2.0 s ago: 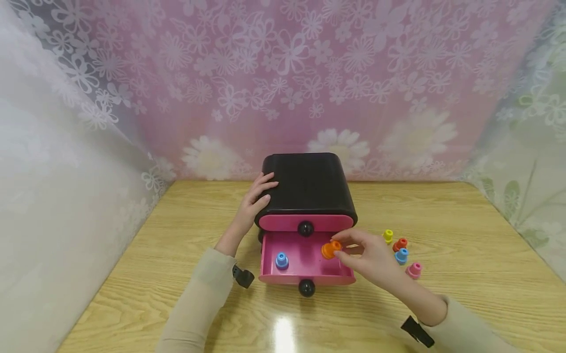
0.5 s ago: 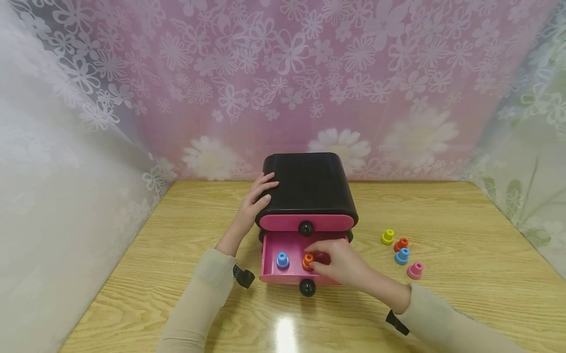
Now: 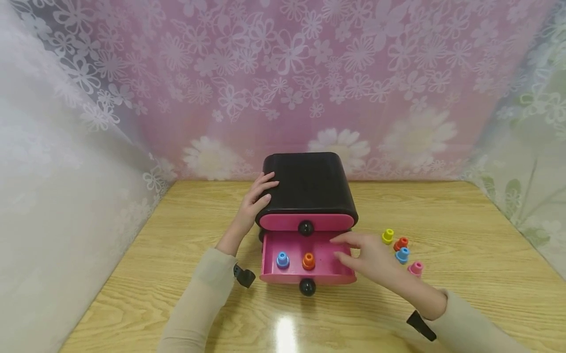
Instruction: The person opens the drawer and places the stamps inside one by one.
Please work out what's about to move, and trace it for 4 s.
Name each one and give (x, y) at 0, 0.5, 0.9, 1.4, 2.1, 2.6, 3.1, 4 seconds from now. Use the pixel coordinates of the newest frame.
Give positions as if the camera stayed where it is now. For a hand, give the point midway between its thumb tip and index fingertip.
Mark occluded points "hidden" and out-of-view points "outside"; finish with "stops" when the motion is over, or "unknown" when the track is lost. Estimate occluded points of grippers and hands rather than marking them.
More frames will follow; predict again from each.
blue stamp: (403, 255) (403, 255) (403, 255) (403, 255) (400, 256) (400, 256) (399, 249) (359, 242)
right hand: (339, 250) (382, 235) (399, 227) (408, 239) (403, 254) (404, 254) (404, 246) (365, 240)

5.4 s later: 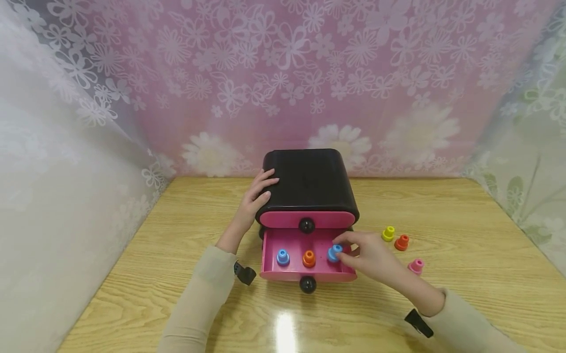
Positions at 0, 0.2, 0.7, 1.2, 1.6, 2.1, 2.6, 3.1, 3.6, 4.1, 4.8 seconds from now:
pink drawer with black knob: (308, 264) (308, 264) (308, 264) (308, 264) (308, 264) (308, 264) (308, 264) (308, 264) (308, 264) (308, 261) (308, 250)
right hand: (340, 252) (340, 254) (338, 258) (339, 261) (338, 263) (319, 303) (316, 306) (313, 293) (313, 285) (313, 280) (312, 262)

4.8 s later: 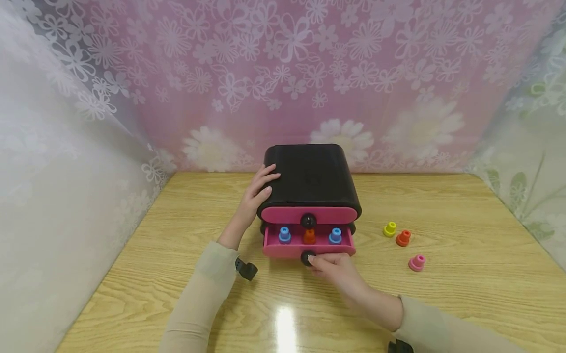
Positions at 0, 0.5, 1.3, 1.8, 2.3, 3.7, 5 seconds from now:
pink drawer with black knob: (310, 246) (308, 240) (308, 232) stops
right hand: (313, 258) (313, 248) (312, 240) (312, 241) (314, 245) (312, 255) (311, 272)

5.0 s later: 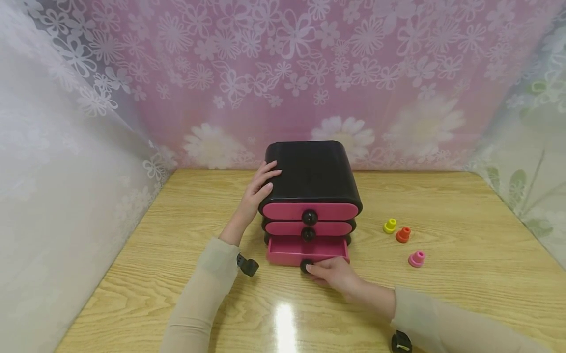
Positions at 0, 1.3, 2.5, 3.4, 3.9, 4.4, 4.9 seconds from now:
right hand: (312, 268) (313, 283) (316, 289) (316, 292) (328, 295) (345, 287) (373, 259)

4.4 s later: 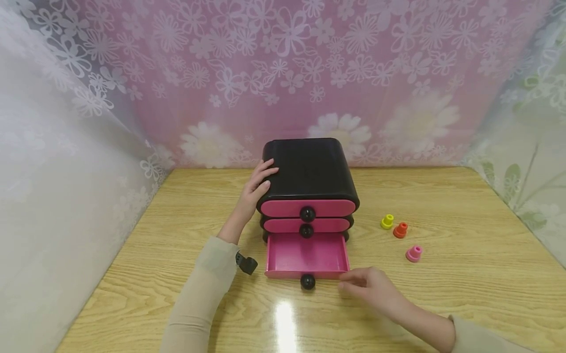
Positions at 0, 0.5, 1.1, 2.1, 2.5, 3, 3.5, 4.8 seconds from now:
pink stamp: (414, 254) (414, 254) (414, 254) (413, 253) (413, 253) (408, 249) (384, 240) (304, 253)
right hand: (343, 282) (370, 254) (402, 236) (412, 250) (414, 252) (410, 246) (392, 235) (309, 253)

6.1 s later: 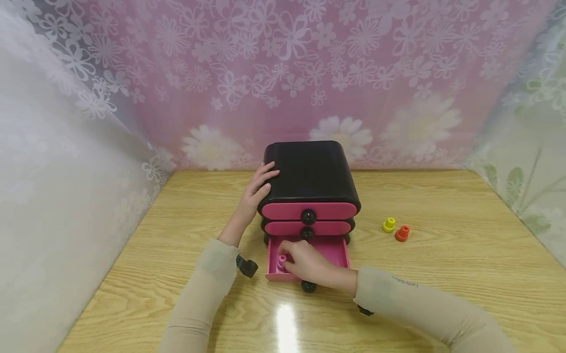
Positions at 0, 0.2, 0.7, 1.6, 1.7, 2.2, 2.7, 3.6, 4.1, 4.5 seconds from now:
right hand: (287, 260) (287, 259) (292, 259) (327, 251) (331, 249) (355, 241) (380, 233) (404, 219) (405, 227) (407, 231)

